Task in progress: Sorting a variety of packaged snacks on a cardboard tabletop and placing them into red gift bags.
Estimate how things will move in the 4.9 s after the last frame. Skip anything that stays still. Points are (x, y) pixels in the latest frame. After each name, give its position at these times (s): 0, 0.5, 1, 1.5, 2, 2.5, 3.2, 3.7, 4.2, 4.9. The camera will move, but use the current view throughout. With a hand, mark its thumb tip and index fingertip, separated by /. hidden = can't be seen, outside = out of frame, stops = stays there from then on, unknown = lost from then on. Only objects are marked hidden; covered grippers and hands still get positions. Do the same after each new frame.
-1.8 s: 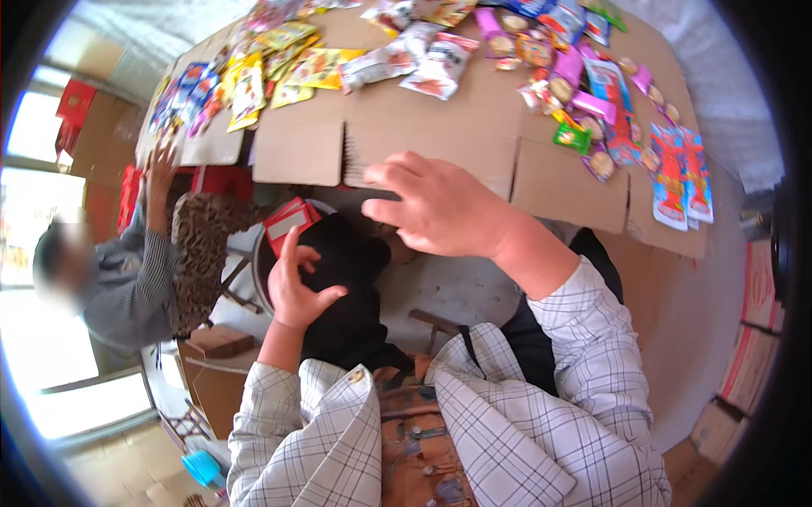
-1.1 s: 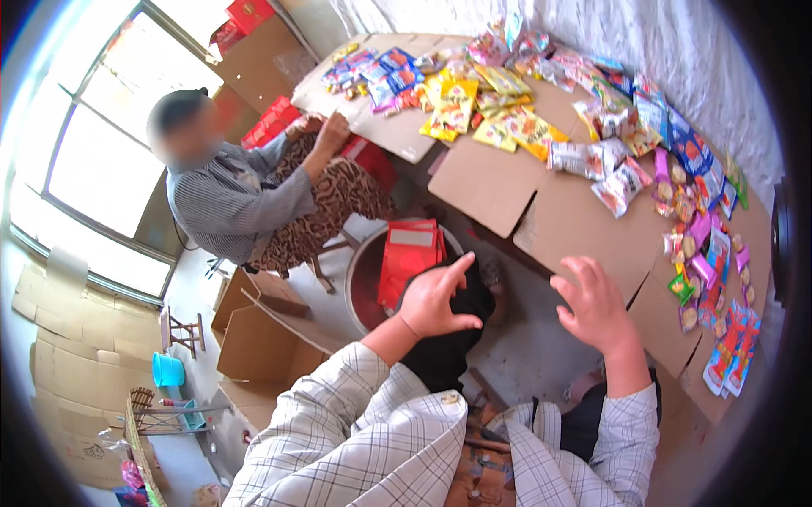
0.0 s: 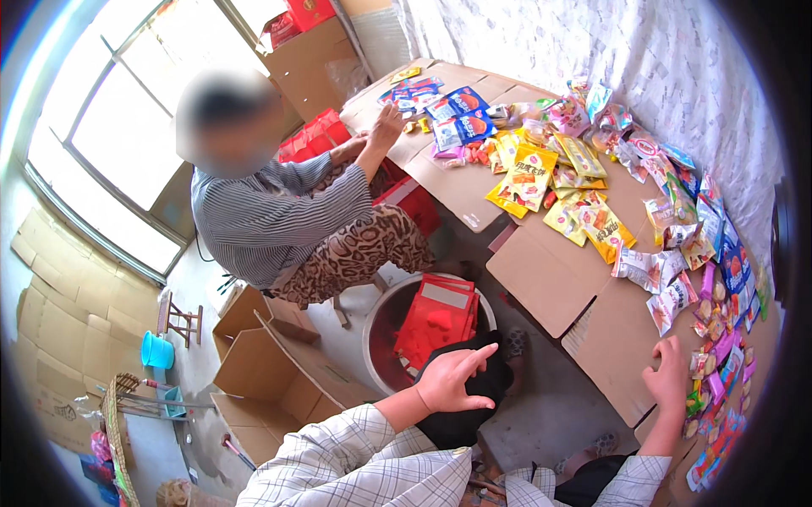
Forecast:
left hand: (493, 407)/(497, 343) (489, 405)/(490, 342) (492, 407)/(492, 344) (481, 389)/(483, 337) (509, 408)/(520, 356) (513, 410)/(538, 369) (470, 401)/(507, 364) (516, 412)/(543, 380) (552, 422)/(583, 403) (545, 407)/(570, 395)
right hand: (653, 370)/(661, 358) (656, 367)/(663, 357) (654, 368)/(662, 358) (561, 402)/(564, 400) (557, 424)/(556, 416) (576, 415)/(597, 385) (553, 436)/(557, 418) (660, 416)/(669, 403) (641, 419)/(644, 415) (556, 431)/(561, 412)

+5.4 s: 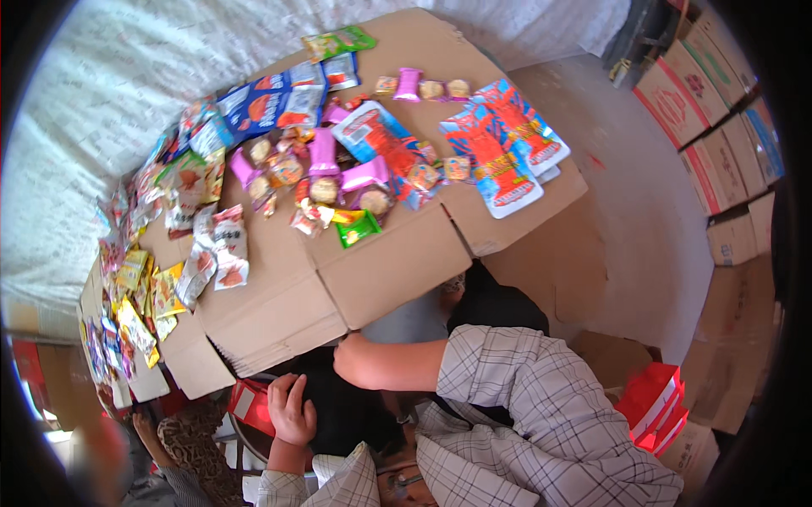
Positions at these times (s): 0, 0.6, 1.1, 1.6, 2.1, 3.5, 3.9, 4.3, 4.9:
left hand: (308, 401)/(302, 376) (312, 411)/(295, 392) (373, 444)/(362, 432) (371, 439)/(360, 429) (365, 437)/(356, 426) (341, 434)/(303, 415) (322, 430)/(277, 416) (329, 424)/(288, 413) (330, 422)/(292, 409)
right hand: (357, 370)/(357, 364) (357, 391)/(336, 373) (472, 358)/(465, 344) (438, 396)/(424, 390) (431, 392)/(421, 383) (385, 434)/(369, 392) (343, 435)/(318, 397) (338, 417)/(315, 381) (337, 419)/(309, 388)

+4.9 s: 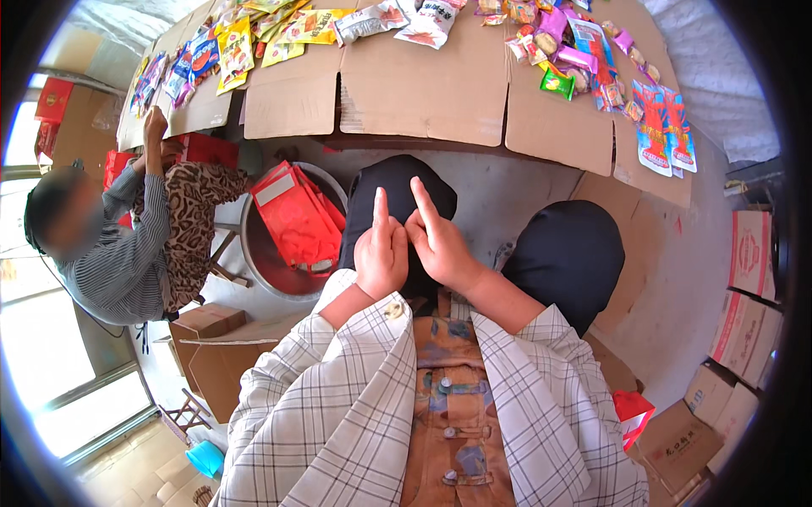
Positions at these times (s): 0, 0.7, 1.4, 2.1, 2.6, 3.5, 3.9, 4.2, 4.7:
left hand: (398, 230)/(377, 190) (406, 232)/(397, 201) (407, 233)/(404, 207) (401, 232)/(399, 220) (410, 230)/(407, 227) (422, 240)/(415, 233) stops
right hand: (410, 230)/(416, 178) (410, 223)/(411, 192) (414, 216)/(411, 199) (401, 220)/(404, 221) (410, 214)/(413, 216) (424, 225)/(426, 218) (423, 227)/(425, 219) (421, 230)/(424, 222) (423, 238)/(418, 232)

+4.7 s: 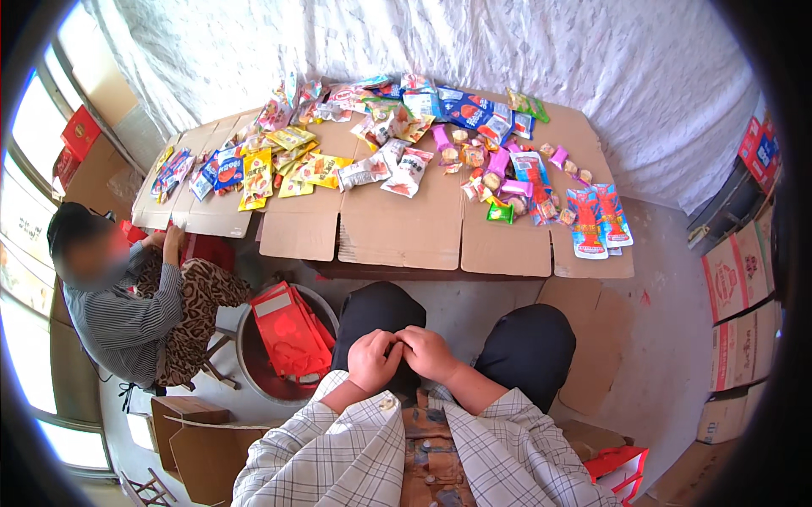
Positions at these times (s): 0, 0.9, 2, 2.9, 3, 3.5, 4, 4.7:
red gift bag: (289, 331) (289, 331) (289, 331) (289, 331) (289, 331) (289, 331) (288, 334) (292, 347)
right hand: (401, 345)/(396, 340) (398, 346)/(397, 341) (399, 346)/(398, 341) (394, 344)/(393, 319) (397, 345)/(395, 321) (372, 374)/(359, 363) (380, 379)/(368, 373) (375, 381)/(358, 375)

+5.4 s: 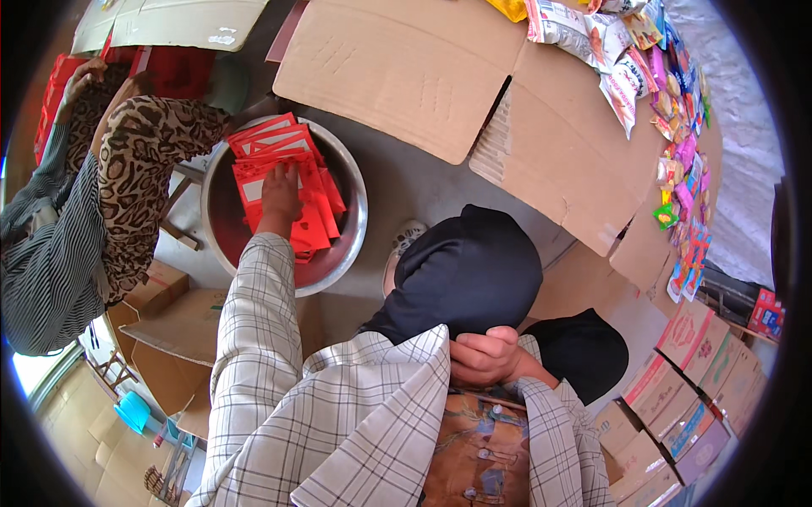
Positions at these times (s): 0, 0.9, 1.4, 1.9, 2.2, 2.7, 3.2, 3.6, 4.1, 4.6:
red gift bag: (283, 207) (281, 202) (298, 211) (279, 238) (317, 259) (368, 355) (490, 404) (526, 429) (523, 432) (512, 429)
left hand: (298, 203)/(293, 163) (297, 189)/(296, 165) (260, 204)/(235, 169) (164, 225)/(153, 189) (180, 244)/(164, 194) (213, 270)/(183, 215) (350, 402)/(266, 397) (491, 458)/(461, 456) (473, 495)/(486, 427) (442, 483)/(483, 382)
right hand: (452, 361)/(439, 359) (452, 372)/(438, 371) (449, 366)/(436, 362) (463, 388)/(467, 374) (468, 448)/(473, 443) (487, 439)/(493, 423) (540, 399)/(507, 375) (516, 398)/(478, 375) (492, 399)/(451, 377) (462, 406)/(421, 386)

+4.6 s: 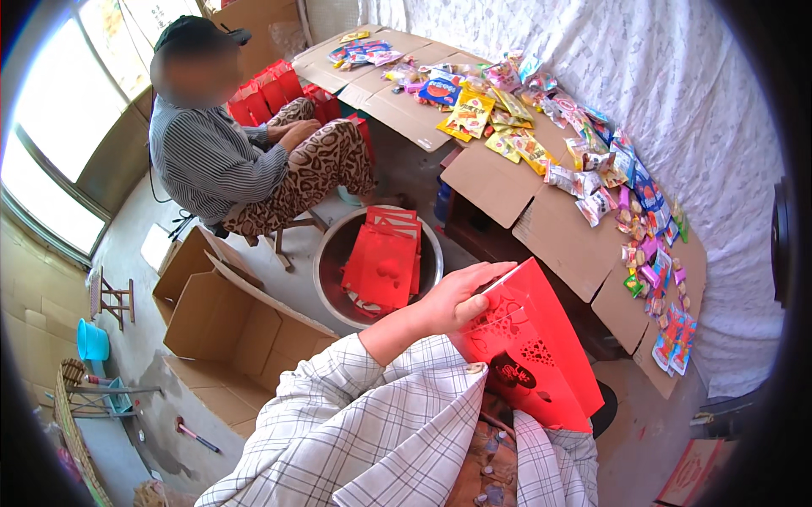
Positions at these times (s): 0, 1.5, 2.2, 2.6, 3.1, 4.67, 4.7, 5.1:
red gift bag: (527, 349) (540, 361) (539, 366) (539, 303) (580, 354) (528, 361) (531, 359) (539, 358)
left hand: (490, 302)/(511, 262) (491, 314)/(506, 279) (488, 302)/(503, 279) (443, 224)/(463, 221) (529, 305)/(531, 262) (500, 353)/(510, 353) (501, 351)/(513, 351) (497, 354)/(500, 354)
right hand: (492, 335)/(465, 327) (504, 328)/(475, 320) (581, 365)/(557, 347) (591, 379)/(566, 360) (562, 393)/(565, 399) (539, 377)/(546, 368) (540, 376)/(546, 368) (518, 376)/(523, 364)

